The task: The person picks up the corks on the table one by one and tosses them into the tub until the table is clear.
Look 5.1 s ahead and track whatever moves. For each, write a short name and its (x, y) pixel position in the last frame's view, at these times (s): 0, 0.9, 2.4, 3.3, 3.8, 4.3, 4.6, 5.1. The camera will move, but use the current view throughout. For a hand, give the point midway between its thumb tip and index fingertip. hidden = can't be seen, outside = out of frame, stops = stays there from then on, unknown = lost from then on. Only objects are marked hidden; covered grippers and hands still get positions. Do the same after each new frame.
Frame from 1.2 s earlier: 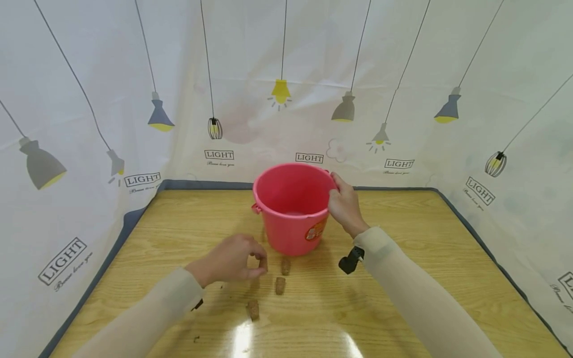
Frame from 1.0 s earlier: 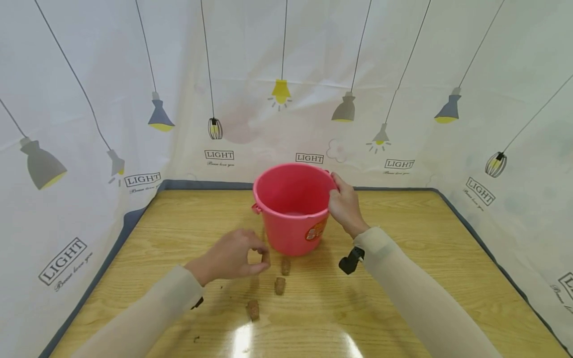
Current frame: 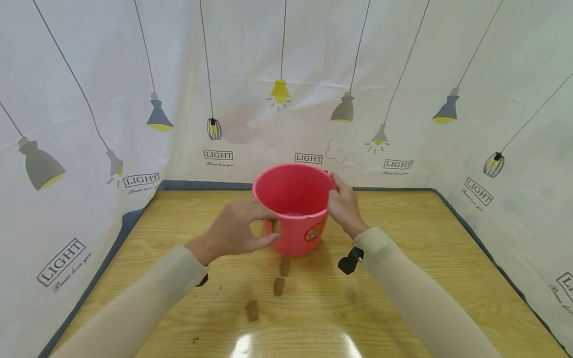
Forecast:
brown cork: (277, 228) (284, 197) hidden hidden hidden hidden hidden hidden
left hand: (281, 226) (286, 199) (289, 194) (281, 205) (278, 218) (276, 236) (276, 247) (267, 277)

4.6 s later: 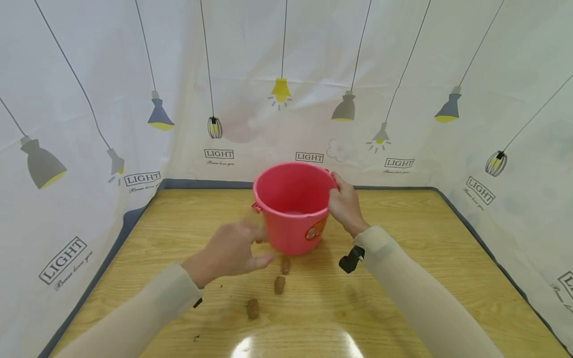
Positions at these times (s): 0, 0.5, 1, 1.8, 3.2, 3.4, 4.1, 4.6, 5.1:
brown cork: (252, 309) (252, 309) (252, 309) (253, 307) (270, 260) (271, 252) (276, 227) (278, 211) (282, 196)
left hand: (276, 247) (267, 276) (256, 297) (254, 306) (273, 262) (276, 254) (280, 228) (281, 215) (284, 200)

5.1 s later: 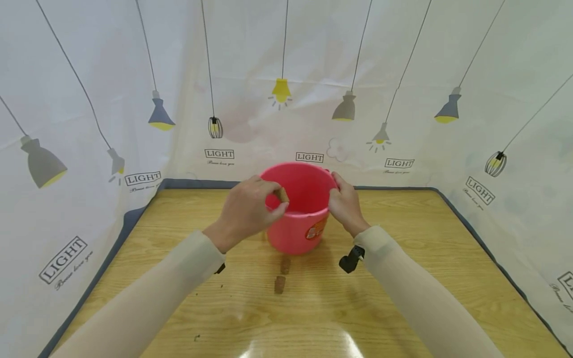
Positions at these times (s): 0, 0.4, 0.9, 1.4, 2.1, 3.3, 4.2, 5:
left hand: (285, 200) (286, 197) (287, 197) (287, 195) (288, 193) (293, 226) (290, 260) (282, 278)

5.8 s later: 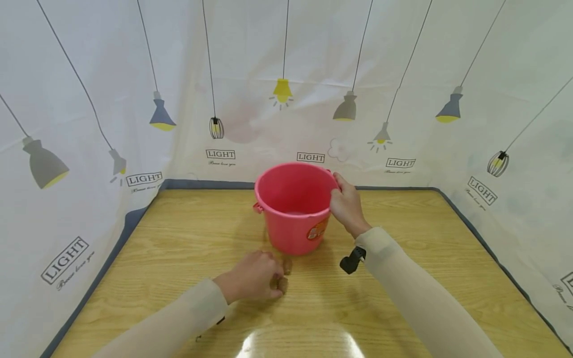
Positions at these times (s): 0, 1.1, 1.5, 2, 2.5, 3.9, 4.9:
brown cork: (282, 284) (286, 272) (288, 263) (289, 245) (290, 227) (288, 191) (299, 206)
left hand: (280, 284) (286, 273) (289, 264) (291, 243) (291, 225) (289, 196) (290, 192)

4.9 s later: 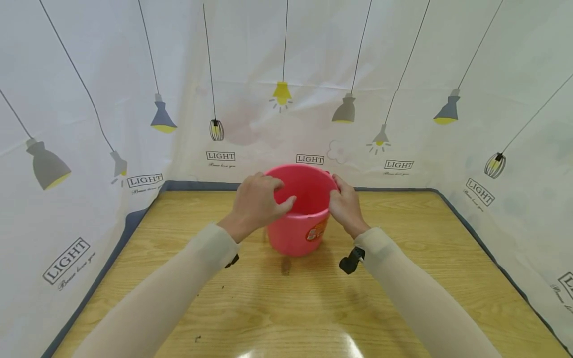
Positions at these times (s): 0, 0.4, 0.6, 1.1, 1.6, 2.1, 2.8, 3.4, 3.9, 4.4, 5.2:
left hand: (289, 193) (291, 195) (290, 198) (290, 205) (293, 216) (299, 225) (294, 241) (290, 258) (287, 265) stops

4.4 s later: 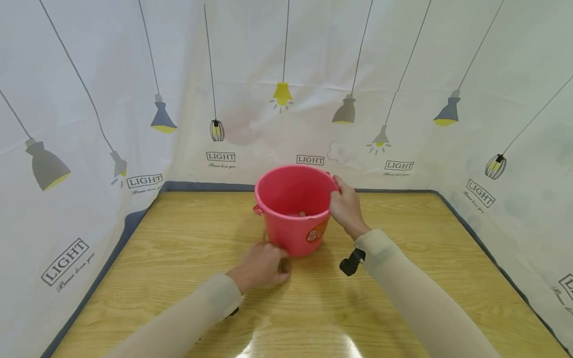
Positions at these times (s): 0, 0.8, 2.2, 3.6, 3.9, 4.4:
brown cork: (285, 266) (284, 265) (297, 252) (294, 206) (292, 196) (287, 193)
left hand: (287, 267) (289, 267) (301, 253) (296, 209) (293, 200) (289, 198)

